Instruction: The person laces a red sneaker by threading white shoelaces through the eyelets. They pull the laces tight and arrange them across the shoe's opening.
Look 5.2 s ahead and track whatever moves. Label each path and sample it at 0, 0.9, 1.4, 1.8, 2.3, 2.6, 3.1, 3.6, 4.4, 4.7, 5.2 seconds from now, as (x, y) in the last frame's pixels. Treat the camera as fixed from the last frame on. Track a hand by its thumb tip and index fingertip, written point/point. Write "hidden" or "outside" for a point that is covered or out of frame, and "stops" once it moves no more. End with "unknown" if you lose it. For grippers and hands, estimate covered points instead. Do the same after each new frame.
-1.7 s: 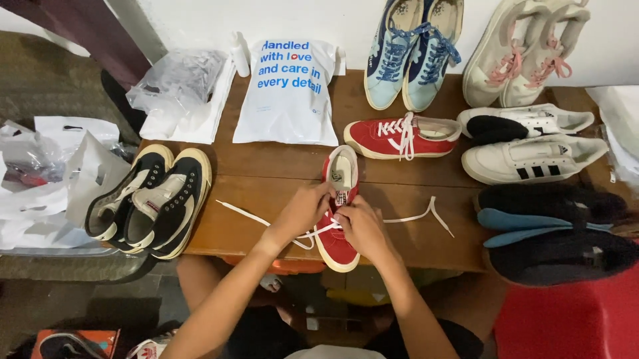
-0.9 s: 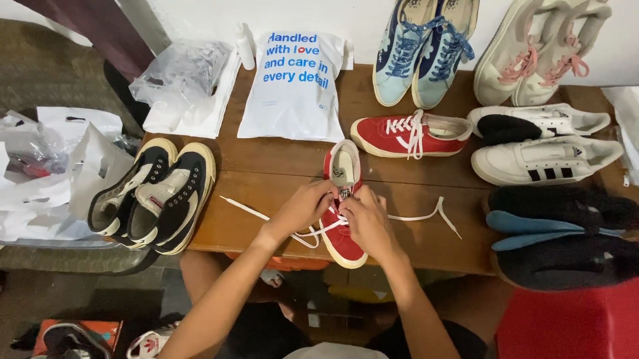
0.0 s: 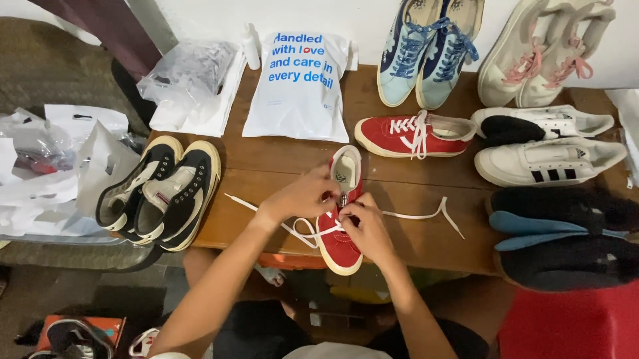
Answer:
white shoelace: (336, 227) (342, 223) (342, 223) (344, 222) (321, 207) (317, 207) (321, 232) (367, 237) (335, 222) (336, 223) (337, 227)
left hand: (334, 203)/(334, 197) (358, 205)/(345, 203) (361, 200)/(359, 197) (378, 207)/(381, 154) (263, 157)/(271, 149) (243, 161)/(241, 153) (301, 199)/(312, 190) (367, 245)/(375, 241) (273, 230)/(278, 229) (270, 232)/(276, 231) (266, 235)/(271, 230)
right hand: (342, 222)/(340, 219) (356, 215)/(362, 214) (384, 225)/(387, 221) (397, 182)/(394, 177) (326, 238)/(322, 229) (325, 240)/(324, 240) (341, 252)/(334, 236) (445, 250)/(444, 224) (483, 202)/(494, 183) (494, 202)/(504, 185) (462, 200)/(458, 198)

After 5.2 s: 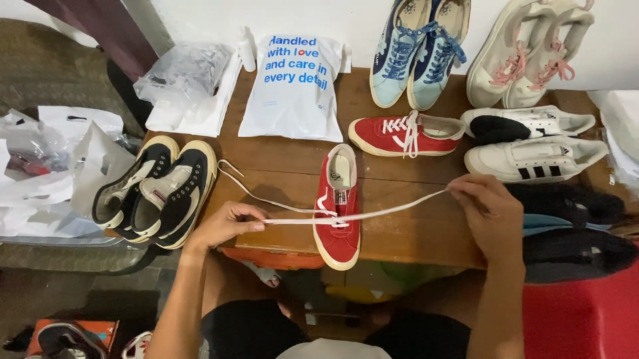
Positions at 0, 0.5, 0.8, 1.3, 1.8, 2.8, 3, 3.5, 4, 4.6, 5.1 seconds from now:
left hand: (265, 228)/(270, 224) (266, 230)/(267, 224) (261, 216)/(259, 227) (243, 202)/(256, 216) (246, 179)/(268, 201) (239, 212)/(227, 231) (251, 211)/(242, 223) (261, 197)/(267, 195) (343, 218)/(348, 215) (345, 219)/(351, 214) (341, 215)/(344, 211)
right hand: (454, 191)/(450, 189) (383, 228)/(375, 222) (385, 227)/(383, 227) (422, 203)/(419, 195) (395, 210)/(387, 205) (370, 218)/(368, 213) (369, 217)/(366, 213) (364, 220)/(361, 214) (359, 216)/(358, 207) (356, 221)/(356, 211) (357, 222)/(356, 219)

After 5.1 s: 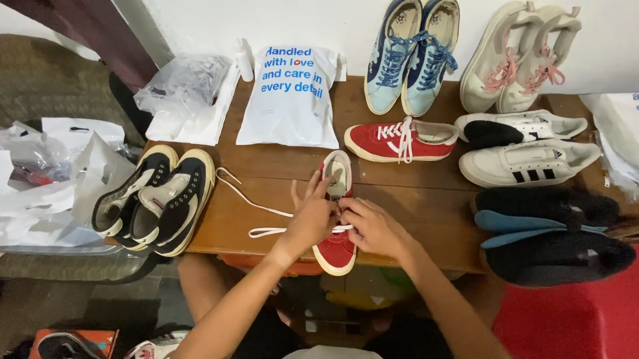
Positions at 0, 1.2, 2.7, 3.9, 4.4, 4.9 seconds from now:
white shoelace: (337, 228) (317, 224) (318, 220) (336, 224) (340, 223) (342, 223)
left hand: (335, 221)/(338, 217) (238, 191)/(239, 190) (62, 160)/(55, 163) (337, 221)/(338, 224) stops

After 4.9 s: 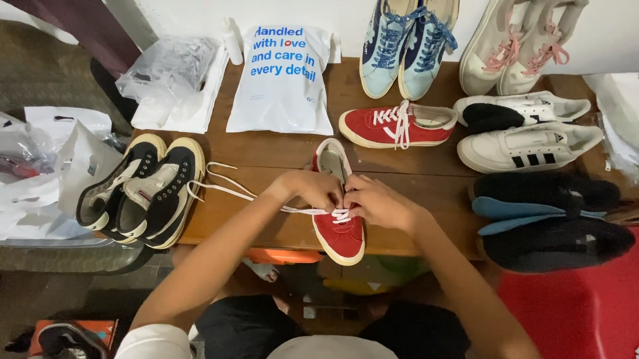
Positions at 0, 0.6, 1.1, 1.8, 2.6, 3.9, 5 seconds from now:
left hand: (331, 213)/(337, 212) (338, 211)/(339, 206) (329, 212)/(326, 208) (316, 202)/(310, 203) (295, 203)/(289, 210) (296, 220)/(298, 217) (314, 216)/(312, 207)
right hand: (350, 215)/(348, 210) (351, 216)/(352, 210) (346, 215)/(347, 212) (328, 212)/(326, 204) (387, 215)/(381, 206) (393, 220)/(385, 214) (390, 224)/(386, 207)

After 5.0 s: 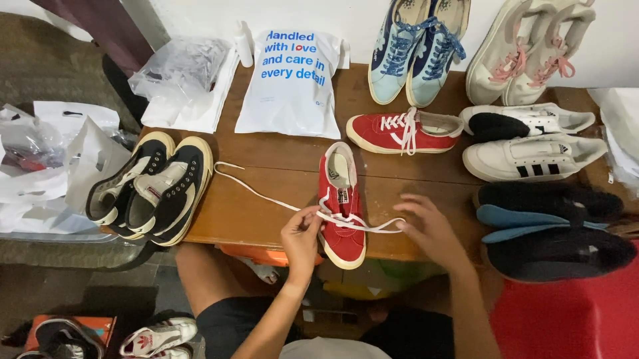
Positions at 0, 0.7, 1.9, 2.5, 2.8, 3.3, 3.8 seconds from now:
left hand: (322, 216)/(320, 207) (330, 209)/(327, 208) (341, 214)/(338, 197) (336, 217)/(331, 202) (335, 217)/(331, 202) (335, 212)/(334, 200) (332, 208)/(336, 197)
right hand: (398, 226)/(394, 210) (345, 210)/(340, 207) (344, 209)/(345, 208) (371, 203)/(372, 201) (411, 195)/(413, 194) (515, 189)/(519, 182) (566, 197)/(566, 195)

